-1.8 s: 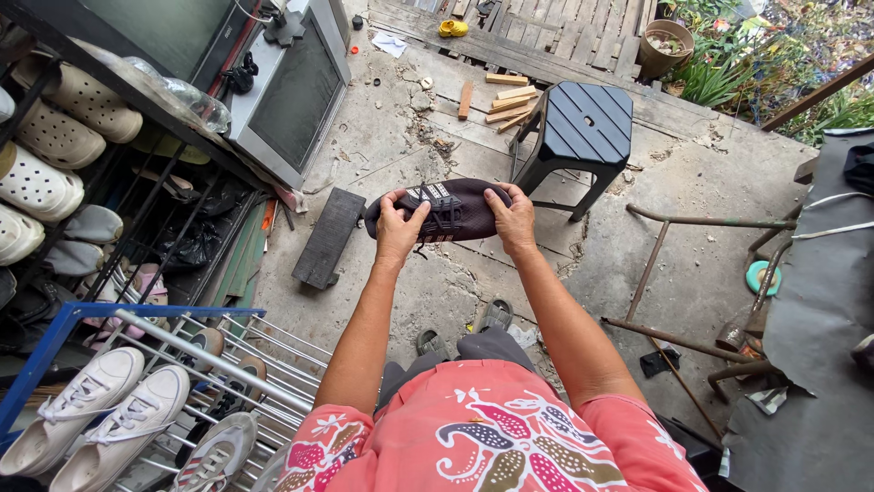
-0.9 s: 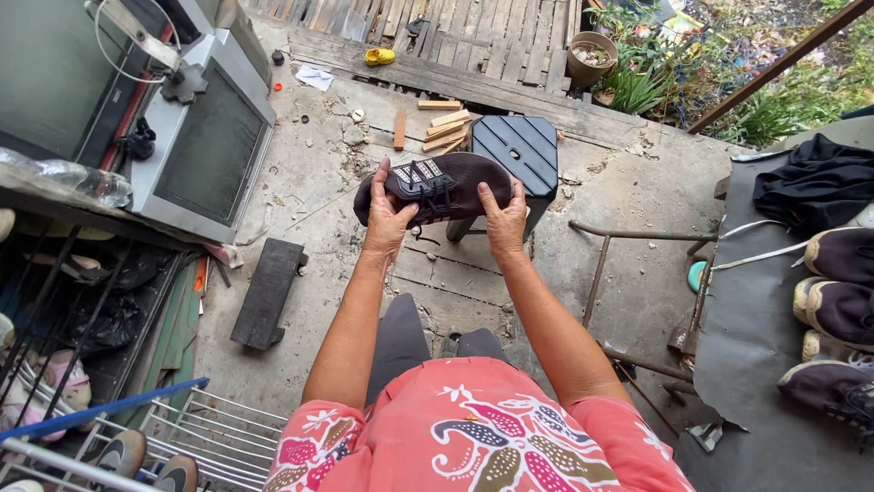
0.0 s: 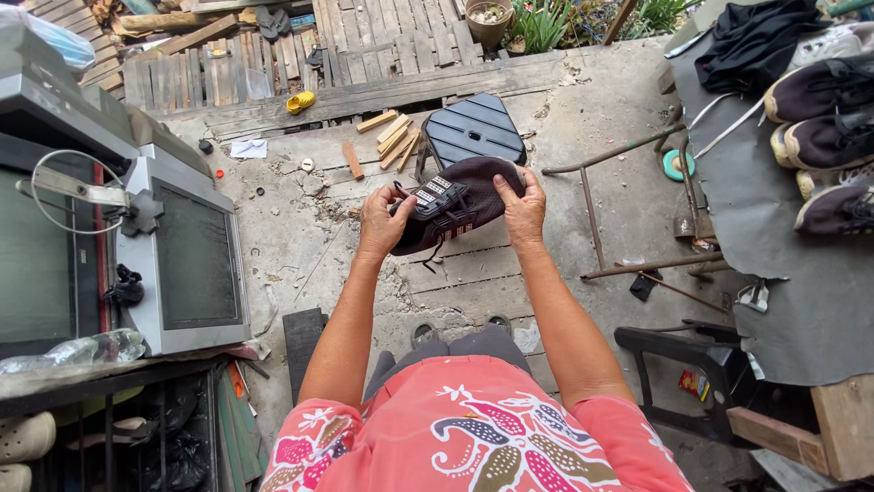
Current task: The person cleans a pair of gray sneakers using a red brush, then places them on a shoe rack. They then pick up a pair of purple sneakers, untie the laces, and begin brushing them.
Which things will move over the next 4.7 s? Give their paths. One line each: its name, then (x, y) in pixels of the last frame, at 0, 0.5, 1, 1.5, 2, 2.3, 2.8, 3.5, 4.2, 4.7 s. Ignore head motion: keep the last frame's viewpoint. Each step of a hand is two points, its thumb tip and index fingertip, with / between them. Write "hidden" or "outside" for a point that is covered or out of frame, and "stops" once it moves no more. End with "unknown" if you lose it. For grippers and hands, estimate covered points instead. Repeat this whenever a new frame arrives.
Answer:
purple sneaker with white stripes: (456, 204) (510, 213) (585, 204) (668, 200) (756, 194) (815, 195) outside outside outside outside
left hand: (416, 200)/(405, 198) (478, 236)/(481, 195) (550, 209)/(554, 193) (638, 207)/(642, 193) (724, 196)/(728, 181) (777, 194)/(784, 180) (851, 188)/(863, 176) outside outside outside
right hand: (496, 176)/(501, 167) (558, 182)/(568, 170) (576, 227)/(637, 195) (651, 227)/(705, 204) (724, 231)/(806, 207) (807, 226)/(861, 212) outside outside outside outside

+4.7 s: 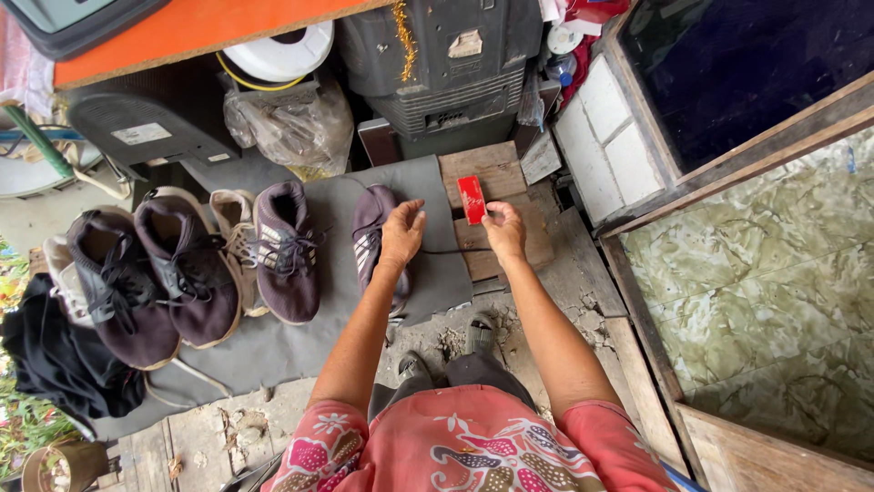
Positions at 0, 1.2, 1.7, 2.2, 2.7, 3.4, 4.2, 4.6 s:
purple sneaker with white stripes: (376, 246) (377, 249) (399, 265) (403, 266) (400, 265) (405, 260) (373, 224) (369, 237)
red shoe brush: (472, 200) (450, 205) (391, 233) (399, 233) (391, 222) (429, 220) (433, 214) (411, 215)
left hand: (422, 214)/(418, 202) (432, 205)/(437, 203) (388, 264)/(371, 244) (392, 267)/(380, 249) (391, 269)/(378, 251) (388, 236)/(370, 237) (339, 226)/(341, 220) (330, 247)/(343, 239)
right hand: (483, 217)/(489, 207) (449, 227)/(459, 196) (400, 252)/(396, 227) (414, 249)/(407, 226) (403, 239)/(394, 218) (427, 237)/(436, 216) (430, 235)/(436, 207) (418, 245)/(410, 221)

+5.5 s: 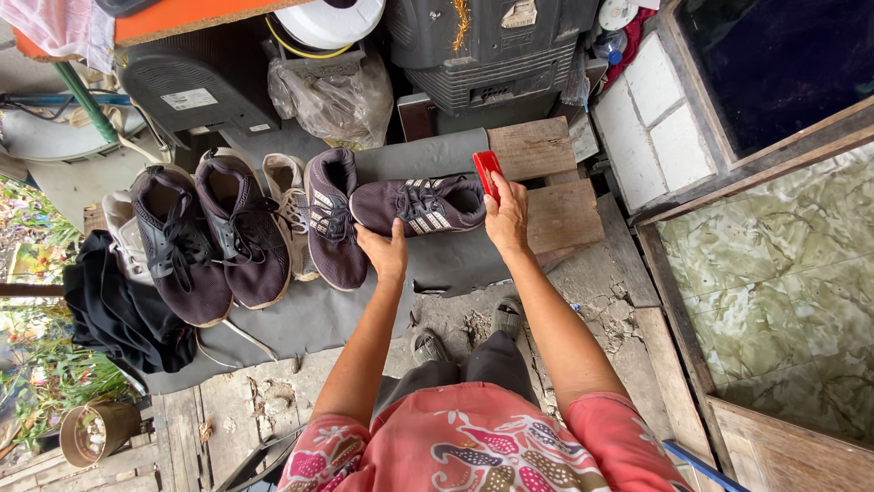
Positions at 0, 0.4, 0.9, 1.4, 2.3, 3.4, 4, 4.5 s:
red shoe brush: (488, 175) (481, 170) (489, 161) (495, 162) (464, 169) (480, 169) (484, 167) (466, 161)
left hand: (398, 218)/(354, 215) (433, 208)/(413, 203) (430, 187)/(427, 178) (425, 150)/(429, 143) (416, 234)/(388, 195) (407, 209)/(405, 205) (417, 185)/(408, 167) (414, 207)/(409, 192)
right hand: (485, 197)/(493, 172) (482, 192)/(490, 167) (488, 181)/(496, 162) (493, 183)/(501, 166) (459, 189)/(466, 165) (478, 189)/(488, 167) (486, 185)/(494, 166) (471, 181)/(469, 161)

